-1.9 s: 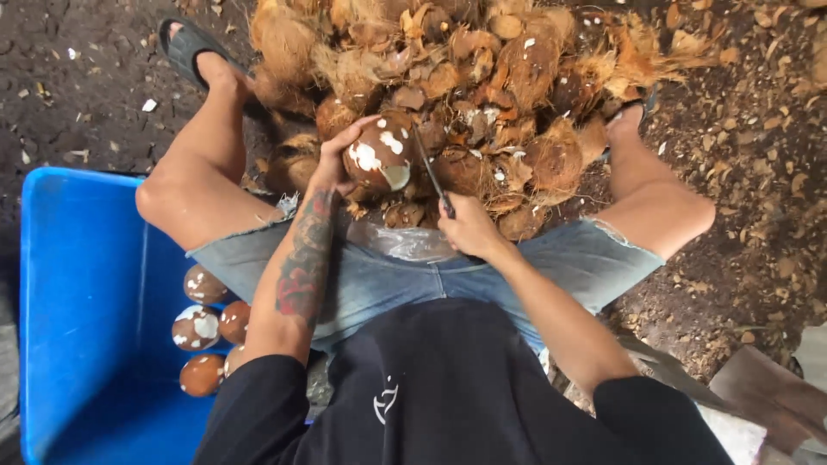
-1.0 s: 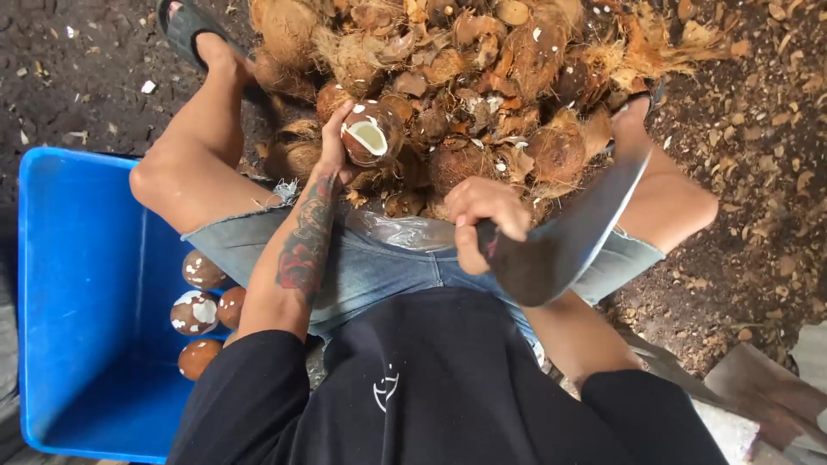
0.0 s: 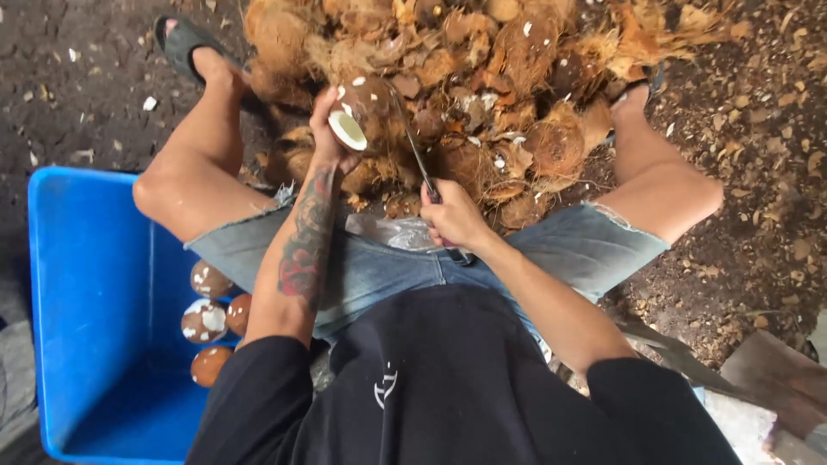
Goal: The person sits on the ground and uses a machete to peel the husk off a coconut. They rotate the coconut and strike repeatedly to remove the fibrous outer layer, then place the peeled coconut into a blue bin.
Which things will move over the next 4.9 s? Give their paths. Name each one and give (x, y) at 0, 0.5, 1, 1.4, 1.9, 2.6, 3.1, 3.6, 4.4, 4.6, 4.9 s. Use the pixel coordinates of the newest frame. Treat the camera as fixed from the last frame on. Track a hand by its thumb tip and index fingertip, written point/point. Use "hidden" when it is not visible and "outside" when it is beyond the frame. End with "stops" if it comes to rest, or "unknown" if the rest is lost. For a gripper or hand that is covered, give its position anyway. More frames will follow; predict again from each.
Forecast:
brown coconut with white patches and a hole: (363, 114) (356, 117) (359, 128) (357, 131) (364, 129) (356, 132) (364, 129) (361, 125) (365, 133) (356, 123) (356, 128)
curved machete: (419, 158) (455, 147) (448, 140) (429, 169) (410, 166) (430, 176) (408, 163) (456, 102) (496, 217) (443, 166) (543, 218)
left hand: (332, 88)/(358, 89) (330, 97)/(351, 92) (325, 85)/(361, 95) (329, 94)/(360, 97) (346, 103)/(365, 100) (327, 101)/(358, 100) (338, 104)/(361, 100) (320, 107)/(365, 96) (347, 100)/(360, 107) (322, 89)/(353, 92) (329, 95)/(361, 104)
right hand: (425, 215)/(428, 212) (425, 239)/(441, 241) (450, 202)/(454, 200) (443, 213)/(444, 219) (422, 211)/(424, 214) (438, 214)/(431, 214) (422, 209)/(421, 211) (414, 175)/(421, 163) (434, 212)/(438, 218) (440, 207)/(441, 207) (446, 212)/(452, 220)

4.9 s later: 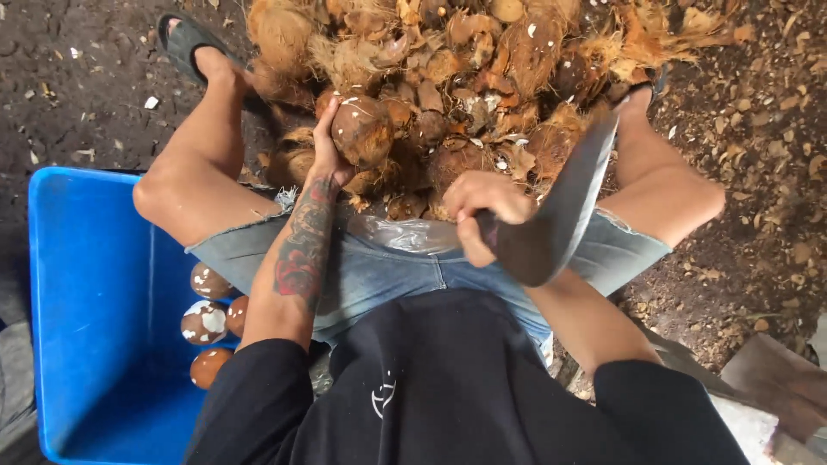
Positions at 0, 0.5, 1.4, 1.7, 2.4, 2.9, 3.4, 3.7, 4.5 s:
brown coconut with white patches and a hole: (362, 129) (367, 132) (366, 137) (377, 149) (366, 136) (358, 127) (364, 137) (365, 128) (375, 138)
curved machete: (553, 220) (532, 192) (418, 166) (449, 137) (538, 161) (455, 119) (443, 150) (411, 149) (415, 173)
left hand: (335, 96)/(366, 105) (342, 94)/(371, 105) (338, 102)/(369, 113) (352, 113)/(378, 116) (343, 113)/(367, 113) (325, 102)/(354, 95) (340, 111)/(365, 109) (343, 97)/(367, 107) (354, 108)/(377, 112)
right hand: (454, 213)/(460, 222) (451, 217)/(460, 230) (438, 223)/(436, 223) (443, 212)/(442, 217) (448, 222)/(458, 230) (444, 188)/(457, 223) (444, 204)/(445, 205) (426, 214)/(427, 192) (441, 224)/(443, 211)

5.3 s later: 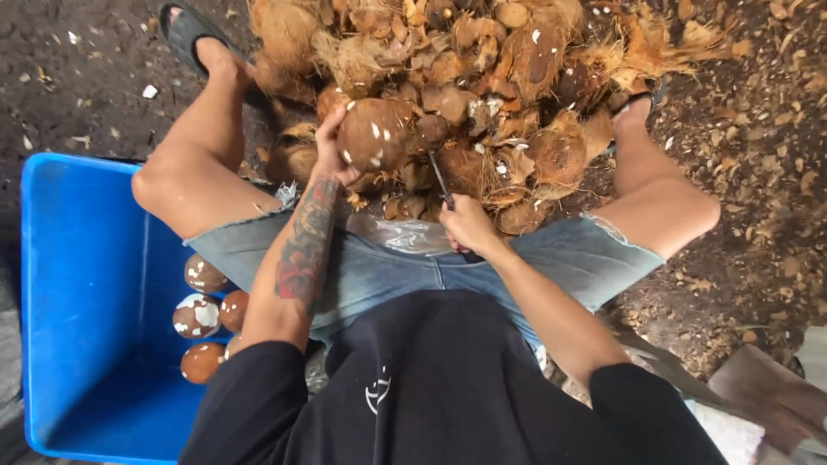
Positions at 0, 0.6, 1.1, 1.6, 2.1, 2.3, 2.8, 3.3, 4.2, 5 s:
brown coconut with white patches and a hole: (375, 134) (376, 139) (367, 129) (368, 138) (379, 150) (369, 140) (365, 125) (374, 139) stops
curved machete: (439, 177) (425, 172) (507, 271) (461, 136) (435, 149) (531, 177) (410, 161) (459, 161) (436, 181) (444, 153)
left hand: (341, 104)/(370, 104) (350, 115)/(370, 110) (339, 102)/(364, 101) (343, 109)/(370, 111) (355, 117)/(382, 125) (348, 112)/(372, 117) (332, 97)/(367, 94) (349, 110)/(369, 111) (339, 108)/(364, 106) (350, 103)/(377, 110)
right hand: (440, 211)/(437, 219) (430, 224)/(437, 233) (436, 241)/(439, 249) (436, 234)/(442, 232) (440, 219)/(446, 219) (444, 240)/(456, 249) (420, 227)/(428, 228) (442, 255)/(451, 255) (440, 225)/(444, 236) (436, 229)/(445, 221)

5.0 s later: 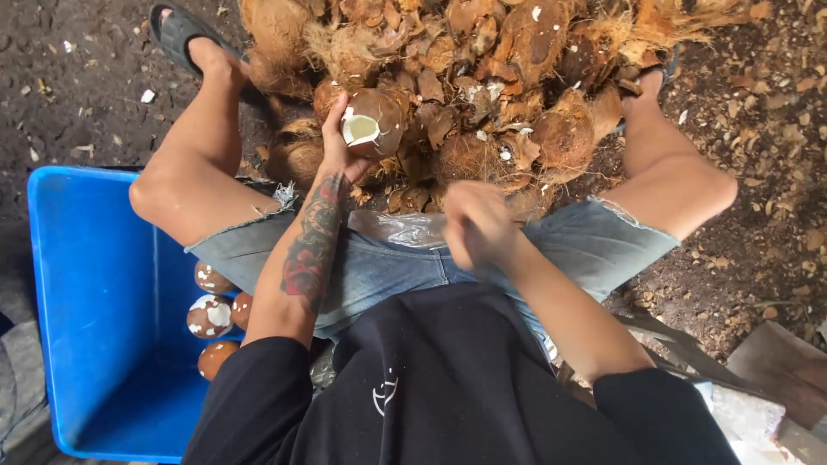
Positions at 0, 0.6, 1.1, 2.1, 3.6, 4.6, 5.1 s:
curved machete: (441, 150) (442, 110) (438, 164) (435, 161) (408, 165) (421, 148) (432, 149)
left hand: (343, 94)/(374, 100) (339, 98)/(381, 89) (328, 81)/(366, 81) (333, 87)/(367, 85) (378, 102)/(374, 112) (341, 96)/(370, 93) (357, 96)/(385, 100)
right hand: (436, 223)/(446, 214) (422, 179)/(426, 167) (435, 200)/(434, 198) (440, 196)/(444, 201) (441, 208)/(444, 191) (429, 192)/(437, 177) (441, 191)/(444, 171)

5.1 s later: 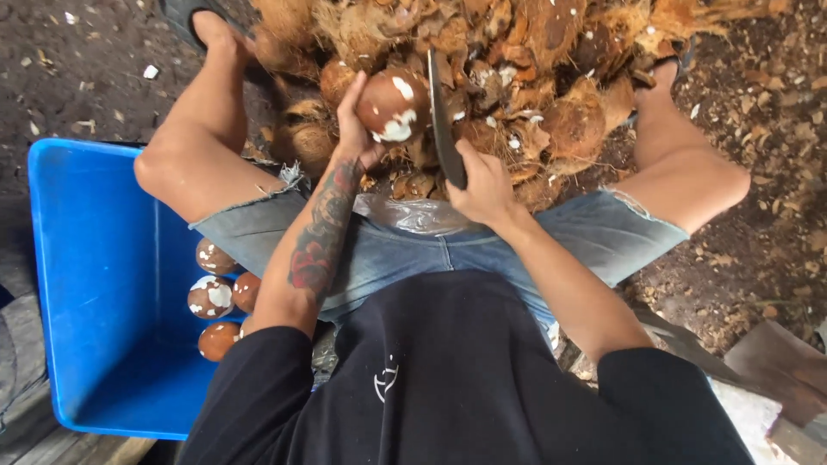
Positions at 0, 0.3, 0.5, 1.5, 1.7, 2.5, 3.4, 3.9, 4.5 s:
brown coconut with white patches and a hole: (393, 106) (391, 107) (393, 113) (358, 115) (345, 111) (343, 113) (334, 119) (327, 119) (327, 119)
curved machete: (442, 127) (455, 130) (469, 90) (493, 67) (491, 62) (502, 61) stops
left hand: (364, 73)/(392, 80) (360, 76)/(400, 85) (361, 79)/(398, 83) (349, 95)/(310, 131) (349, 97)/(321, 115) (348, 104)/(317, 122) (339, 109)/(303, 112) (321, 106)/(298, 118) (381, 87)/(391, 101)
right hand: (446, 176)/(451, 155) (451, 164)/(450, 171) (460, 141)/(473, 126) (487, 121)/(508, 96) (485, 116)/(502, 99) (433, 134)/(431, 129) (481, 83)/(489, 72) (475, 78)/(483, 70) (434, 108)/(438, 95)

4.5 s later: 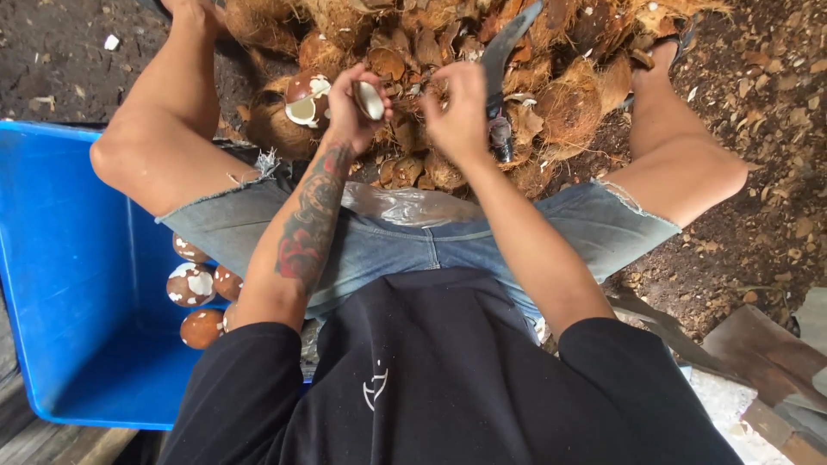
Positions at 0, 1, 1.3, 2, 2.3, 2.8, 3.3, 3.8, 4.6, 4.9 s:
curved machete: (499, 61) (498, 46) (513, 26) (551, 45) (522, 91) (538, 81) (584, 94) (528, 83) (435, 92) (427, 83)
coconut shell fragment with white flesh: (368, 99) (356, 102) (358, 106) (362, 100) (364, 90) (374, 108) (374, 92) (373, 71) (417, 55) (411, 49)
left hand: (366, 67)/(378, 83) (343, 66)/(361, 78) (348, 70)/(363, 84) (362, 67)/(371, 74) (368, 57)/(378, 61) (384, 84)/(399, 89) (466, 104)/(462, 109) (363, 29)/(378, 51) (429, 6)/(424, 33) (427, 12)/(413, 32)
right hand: (425, 91)/(429, 77) (468, 66)/(518, 38) (479, 50)/(514, 17) (553, 53)/(588, 9) (530, 99)/(555, 59) (533, 97)/(559, 63) (581, 97)/(611, 72) (519, 114)/(532, 89) (436, 121)/(437, 109) (442, 120)/(436, 110)

